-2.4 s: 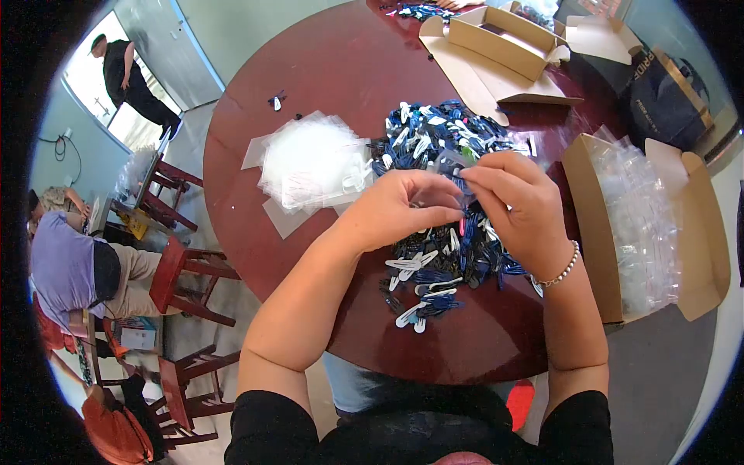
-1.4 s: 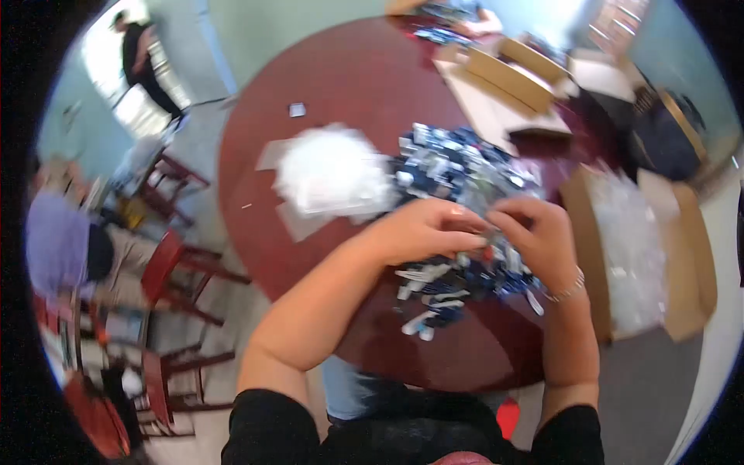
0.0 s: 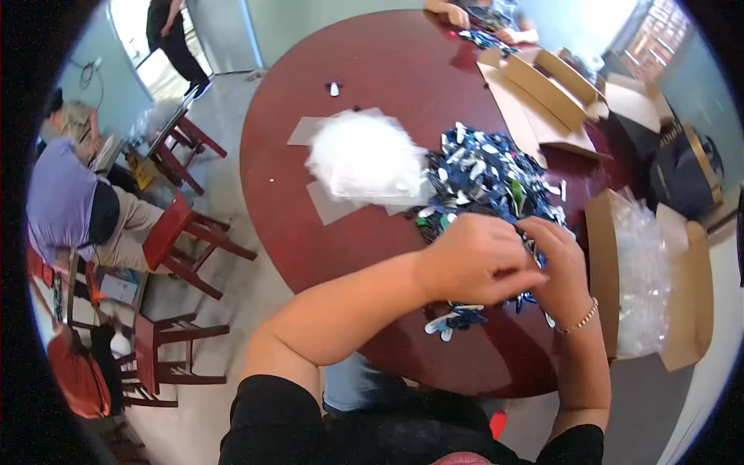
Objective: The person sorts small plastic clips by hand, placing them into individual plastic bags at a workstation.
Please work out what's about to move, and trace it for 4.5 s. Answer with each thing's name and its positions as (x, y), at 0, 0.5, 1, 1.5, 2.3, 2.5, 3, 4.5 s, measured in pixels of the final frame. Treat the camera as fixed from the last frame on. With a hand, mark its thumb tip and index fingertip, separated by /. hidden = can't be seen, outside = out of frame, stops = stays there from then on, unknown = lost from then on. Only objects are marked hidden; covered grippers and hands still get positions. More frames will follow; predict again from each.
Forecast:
small clear plastic bag: hidden (403, 186) (408, 181) (413, 195) (494, 194) (496, 182) (519, 194) (530, 217)
left hand: (534, 284)/(512, 275) (539, 290)/(501, 281) (526, 282)/(527, 274) (527, 277)/(515, 268) (474, 176)/(487, 182) (489, 187)/(493, 197) (502, 212)/(506, 210) (489, 223)/(502, 215)
right hand: (521, 250)/(524, 227) (423, 201)/(422, 195) (436, 196)/(431, 189) (438, 202)/(445, 198) (528, 233)/(525, 221) (536, 229)/(530, 214) (529, 214)/(536, 192) (512, 238)/(502, 219)

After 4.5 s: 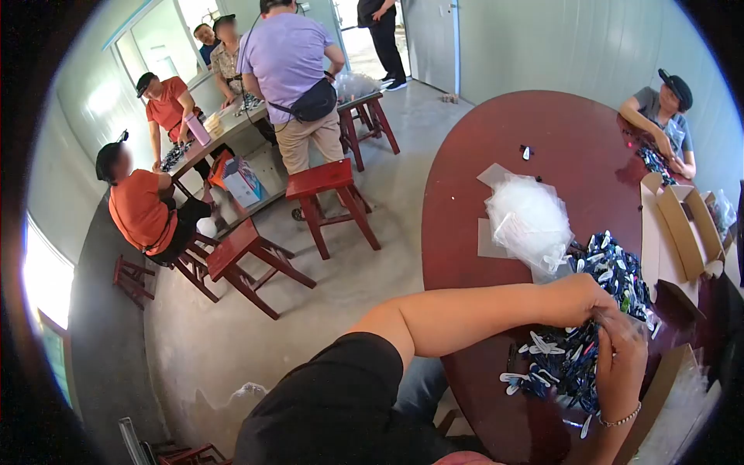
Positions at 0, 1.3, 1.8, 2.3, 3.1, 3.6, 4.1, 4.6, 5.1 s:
small clear plastic bag: (625, 324) (611, 251) (609, 244) (611, 250) (611, 263) (611, 271) (612, 268) (612, 273) (611, 277)
left hand: (595, 318)/(607, 316) (604, 285)/(607, 270) (603, 278)/(605, 267) (606, 285)/(606, 272) (605, 293)/(605, 280) (603, 300)/(604, 285) (604, 296)/(605, 282) (604, 297)/(606, 284) (602, 304)/(605, 292)
right hand: (607, 332)/(608, 314) (514, 376)/(510, 341) (600, 331)/(608, 312) (631, 322)/(636, 314) (644, 323)/(649, 314) (622, 320)/(623, 305) (610, 315)/(610, 306) (594, 333)/(597, 321) (604, 321)/(608, 312)

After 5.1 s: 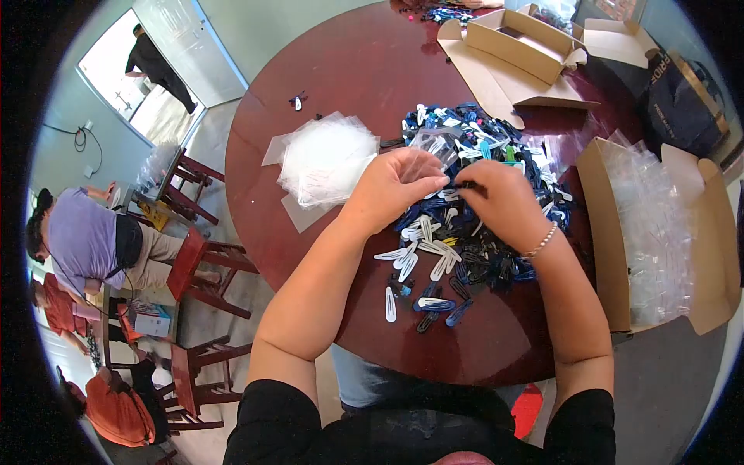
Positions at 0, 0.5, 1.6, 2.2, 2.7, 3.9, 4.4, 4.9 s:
small clear plastic bag: (432, 149) (444, 173) (428, 137) (438, 139) (439, 139) (434, 143) (441, 143) (441, 142)
small bunch of dark snap clips: hidden hidden hidden hidden hidden (429, 308) (424, 294) (418, 296)
left hand: (443, 182)/(439, 166) (452, 207)/(459, 185) (439, 171)/(439, 165) (442, 175)/(441, 167) (445, 181)/(442, 170) (445, 179)/(447, 174) stops
right hand: (465, 193)/(462, 182) (468, 179)/(464, 157) (451, 247)/(447, 238) (416, 294)/(396, 274) (411, 287)/(399, 275) (447, 314)/(440, 293) (444, 257)/(439, 256) (434, 306)/(421, 291)

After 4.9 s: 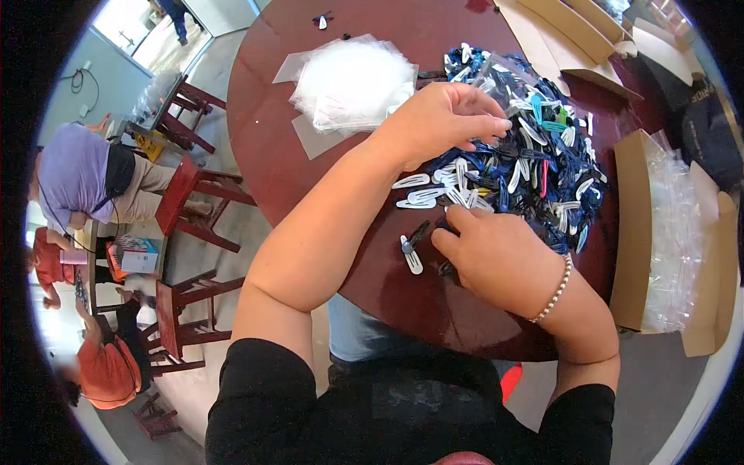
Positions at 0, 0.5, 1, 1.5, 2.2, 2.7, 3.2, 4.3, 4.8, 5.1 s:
small clear plastic bag: (503, 81) (501, 80) (498, 84) (509, 102) (524, 100) (577, 113) (674, 274) hidden hidden hidden
small bunch of dark snap clips: (446, 250) (472, 190) (538, 126) (534, 132) (527, 142) (558, 141) (671, 276) hidden hidden hidden
left hand: (505, 124)/(502, 119) (503, 121)/(500, 115) (506, 122)/(499, 118) (518, 152)/(522, 145) (523, 165)/(532, 148) (520, 164)/(524, 157) (522, 166)/(526, 160) (519, 167)/(522, 160) (519, 178)/(524, 169) (520, 179)/(526, 169)
right hand: (462, 263)/(451, 245) (483, 196)/(478, 183) (541, 129)/(547, 126) (551, 120)/(547, 104) (558, 109)/(555, 108) (603, 125)/(597, 123) (694, 285)/(693, 280) (646, 267)/(650, 231) (645, 295)/(666, 266) (633, 293)/(634, 255)

